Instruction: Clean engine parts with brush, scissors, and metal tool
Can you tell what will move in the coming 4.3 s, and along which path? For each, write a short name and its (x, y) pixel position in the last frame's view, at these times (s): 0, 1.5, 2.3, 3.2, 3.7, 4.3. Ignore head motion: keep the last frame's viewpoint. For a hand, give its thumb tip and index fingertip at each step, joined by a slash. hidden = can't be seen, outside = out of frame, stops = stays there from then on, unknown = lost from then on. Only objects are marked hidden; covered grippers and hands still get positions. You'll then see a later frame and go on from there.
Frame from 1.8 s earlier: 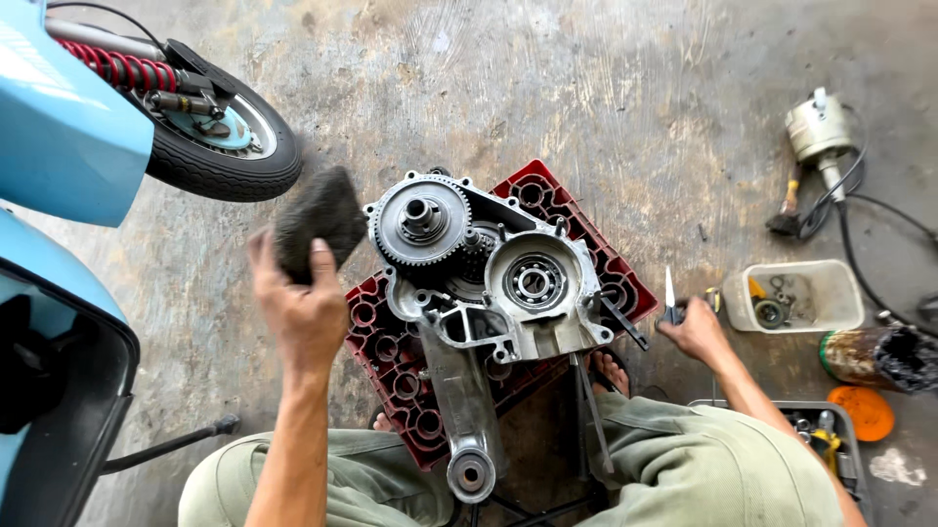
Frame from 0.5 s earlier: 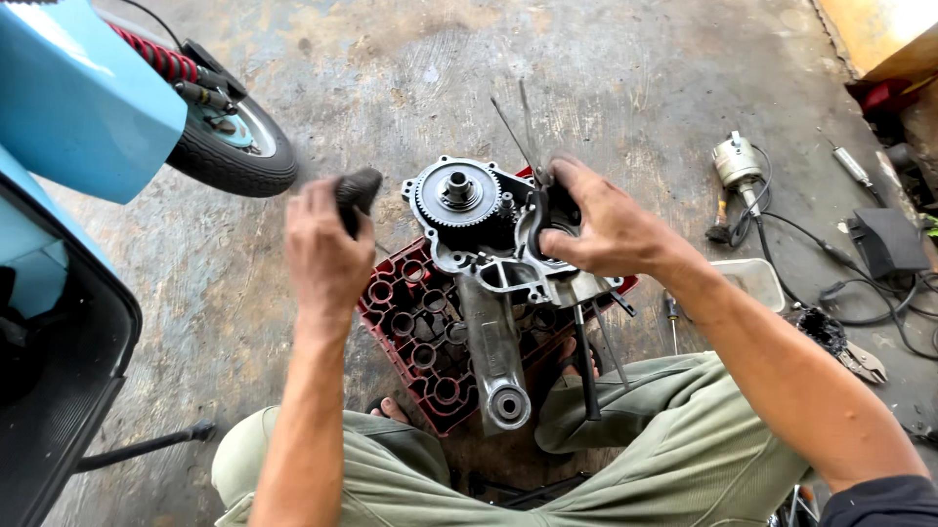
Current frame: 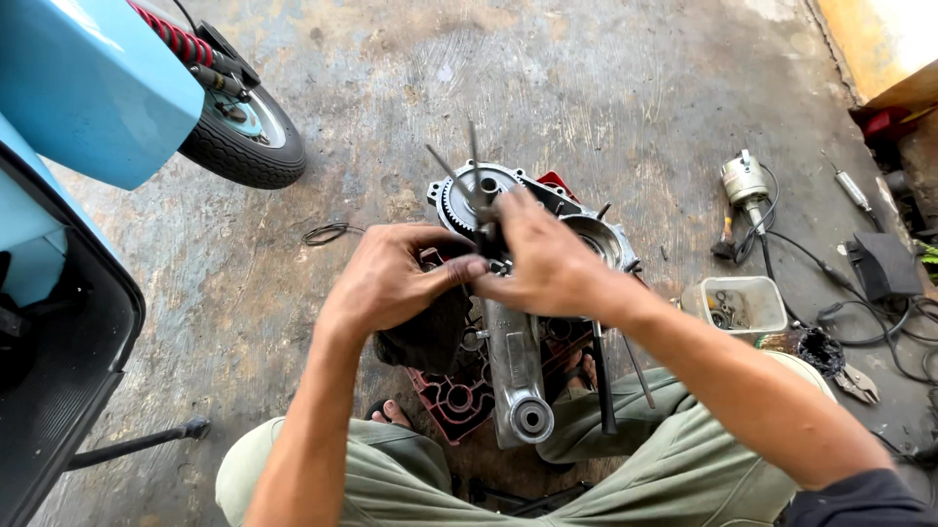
dark cleaning rag: (422, 334) (375, 334) (374, 339) (390, 335) (390, 327) (420, 335)
scissors with dark handles: (479, 205) (428, 272) (428, 273) (433, 278) stops
left hand: (473, 247)/(469, 253) (409, 285)/(403, 304) (412, 286)/(405, 312) (420, 265)/(417, 294) (414, 269)/(404, 276) (395, 267)/(419, 286)
right hand: (467, 279)/(490, 232) (430, 280)/(443, 252) (430, 280)/(440, 257) (444, 287)/(450, 257) stops

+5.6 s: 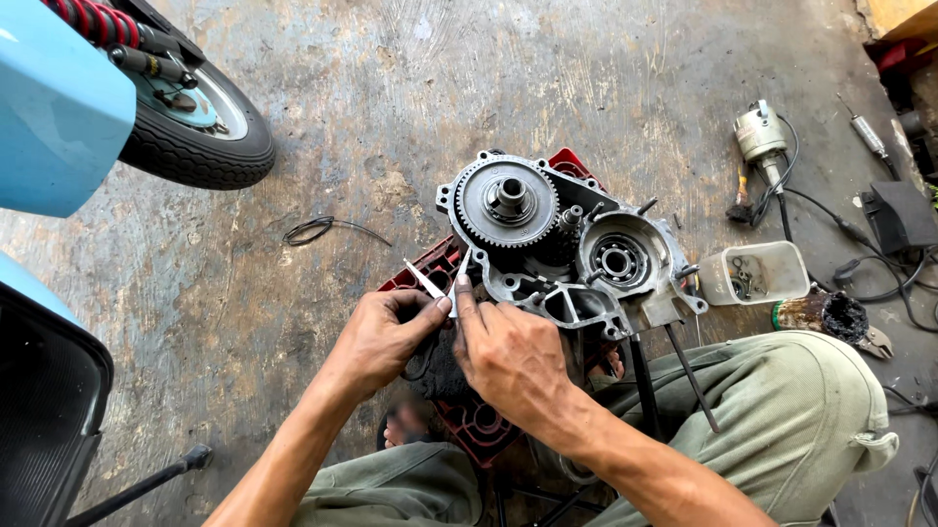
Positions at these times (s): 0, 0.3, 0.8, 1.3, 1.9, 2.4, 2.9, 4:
scissors with dark handles: (447, 303) (439, 291) (442, 294) (446, 299) (446, 297) (451, 303) (454, 308) (465, 315)
right hand: (462, 323)/(457, 277) (448, 307)/(451, 267) (448, 310)/(453, 276) (450, 316)/(456, 276) (454, 313)/(456, 271) (461, 324)/(462, 275) (465, 331)/(465, 280) (471, 336)/(478, 286)

